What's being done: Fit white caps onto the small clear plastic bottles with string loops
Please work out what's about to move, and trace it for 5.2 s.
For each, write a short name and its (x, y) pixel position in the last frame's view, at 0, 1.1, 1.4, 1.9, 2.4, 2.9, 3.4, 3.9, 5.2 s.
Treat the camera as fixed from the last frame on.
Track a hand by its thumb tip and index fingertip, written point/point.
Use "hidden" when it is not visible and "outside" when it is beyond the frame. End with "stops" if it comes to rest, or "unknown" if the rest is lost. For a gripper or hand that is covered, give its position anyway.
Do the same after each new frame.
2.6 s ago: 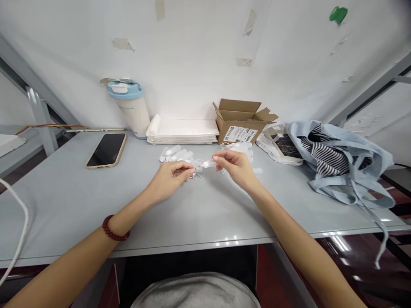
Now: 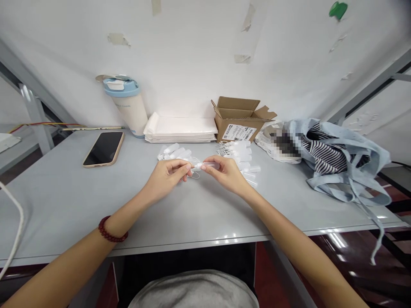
small clear bottle with white cap and string loop: (204, 166) (203, 171) (183, 160) (178, 154) hidden hidden hidden hidden hidden
small clear bottle with white cap and string loop: hidden hidden hidden hidden (228, 152) (207, 162) (204, 165) stops
left hand: (193, 166)/(193, 172) (191, 172)/(188, 180) (179, 164)/(175, 172) (174, 165)/(166, 176) (174, 157)/(171, 168) (184, 159)/(181, 172) (188, 166)/(188, 171) (189, 165)/(188, 171) (190, 166)/(185, 176)
right hand: (201, 166)/(202, 167) (201, 169)/(202, 170) (220, 154)/(219, 153) (233, 160)/(228, 155) (229, 155)/(225, 149) (209, 165)/(206, 159) (206, 168)/(202, 164) (205, 170)/(201, 166) (205, 170)/(201, 168)

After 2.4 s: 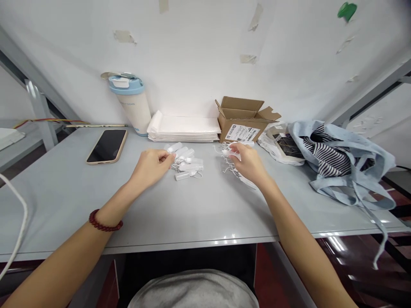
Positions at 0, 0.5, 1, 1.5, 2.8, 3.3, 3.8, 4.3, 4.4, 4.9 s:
small clear bottle with white cap and string loop: (231, 152) (210, 162) (206, 165) (206, 167) (205, 167) (204, 168) (207, 163) (204, 167) stops
left hand: (177, 156)/(173, 167) (187, 159)/(183, 171) (191, 165)/(191, 171) (192, 165)/(191, 170) (193, 165)/(187, 175) (195, 166)/(190, 175) (189, 159)/(187, 170) (194, 166)/(188, 176) stops
right hand: (232, 156)/(228, 149) (212, 165)/(209, 159) (209, 167)/(205, 164) (208, 170)/(204, 166) (208, 170)/(204, 167) (207, 171)/(201, 168) (207, 166)/(204, 164) (205, 171)/(201, 167) stops

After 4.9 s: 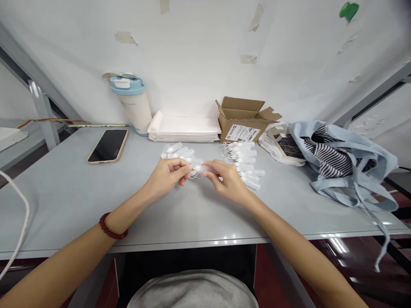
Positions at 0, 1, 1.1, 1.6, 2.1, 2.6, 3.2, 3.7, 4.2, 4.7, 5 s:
small clear bottle with white cap and string loop: (204, 169) (203, 169) (203, 170) (185, 153) (179, 148) (178, 148) (178, 148) hidden hidden hidden hidden
small clear bottle with white cap and string loop: hidden hidden hidden hidden hidden hidden (237, 148) (215, 165) (212, 173) stops
left hand: (193, 167)/(188, 177) (194, 167)/(188, 177) (193, 167)/(189, 178) (180, 155)/(178, 163) (171, 150)/(171, 153) (167, 149)/(166, 146) (169, 149)/(170, 146) (192, 167)/(194, 165) (198, 173)/(197, 179) (199, 177)/(197, 186) (199, 177)/(198, 187)
right hand: (204, 173)/(200, 168) (204, 173)/(200, 168) (204, 174)/(200, 169) (211, 164)/(209, 160) (243, 148)/(235, 146) (240, 153)/(234, 148) (239, 150)/(233, 147) (216, 162)/(208, 160) (212, 168)/(205, 166) stops

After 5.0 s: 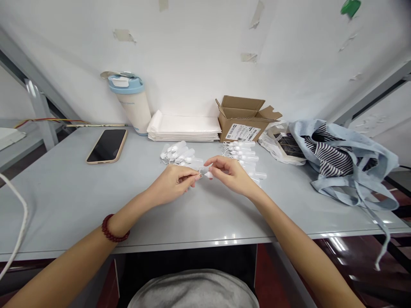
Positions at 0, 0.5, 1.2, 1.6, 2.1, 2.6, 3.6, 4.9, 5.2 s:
small clear bottle with white cap and string loop: (212, 175) (210, 178) (210, 178) (210, 178) (209, 183) (213, 177) (210, 176) (179, 148) (179, 147)
left hand: (199, 177)/(198, 187) (198, 181)/(195, 192) (200, 183)/(200, 190) (200, 182)/(199, 189) (199, 186)/(196, 195) (202, 174)/(197, 189) (203, 174)/(203, 180) (178, 158)/(179, 157) (183, 159)/(183, 159)
right hand: (212, 169)/(205, 168) (211, 175)/(202, 172) (211, 175)/(203, 172) (212, 175)/(203, 172) (210, 179)/(202, 178) (215, 172)/(206, 169) (212, 171)/(206, 163) (246, 183)/(250, 185) (252, 190)/(249, 188)

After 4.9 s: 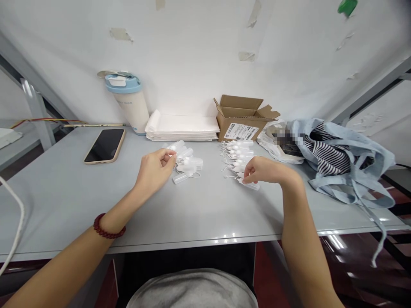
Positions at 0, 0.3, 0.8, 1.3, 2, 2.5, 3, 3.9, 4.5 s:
small clear bottle with white cap and string loop: (250, 184) (250, 187) (227, 178) (218, 178) (216, 175) (218, 173) (218, 173) (216, 175) (214, 176)
left hand: (176, 157)/(177, 157) (181, 159)/(181, 158) (192, 165)/(192, 168) (200, 177)/(197, 186) (197, 170)/(196, 179) (198, 170)/(198, 179) (197, 170)/(196, 180) (199, 172)/(196, 183) (201, 175)/(194, 187)
right hand: (244, 182)/(248, 184) (250, 189)/(247, 187) (227, 181)/(223, 178) (215, 183)/(215, 181) (210, 181)/(211, 178) (210, 177)/(209, 176) (210, 177)/(209, 176) (208, 179)/(209, 178) (207, 180)/(208, 179)

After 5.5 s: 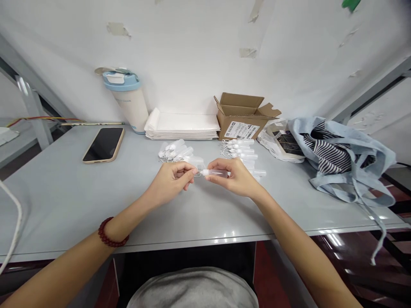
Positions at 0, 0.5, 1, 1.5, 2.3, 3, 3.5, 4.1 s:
small clear bottle with white cap and string loop: (215, 173) (215, 173) (214, 173) (212, 173) (184, 155) hidden hidden hidden
small clear bottle with white cap and string loop: hidden hidden hidden hidden hidden (244, 169) (236, 164) (220, 174)
left hand: (199, 171)/(198, 178) (199, 171)/(197, 180) (200, 173)/(196, 180) (199, 172)/(194, 182) (178, 157)/(177, 161) (179, 156)/(177, 156) (186, 159)/(185, 159) (198, 171)/(198, 167)
right hand: (206, 177)/(207, 175) (205, 177)/(207, 174) (205, 178)/(207, 174) (204, 179)/(205, 173) (248, 160)/(243, 164) (251, 171)/(243, 168) (235, 168)/(232, 164) (220, 179)/(216, 174)

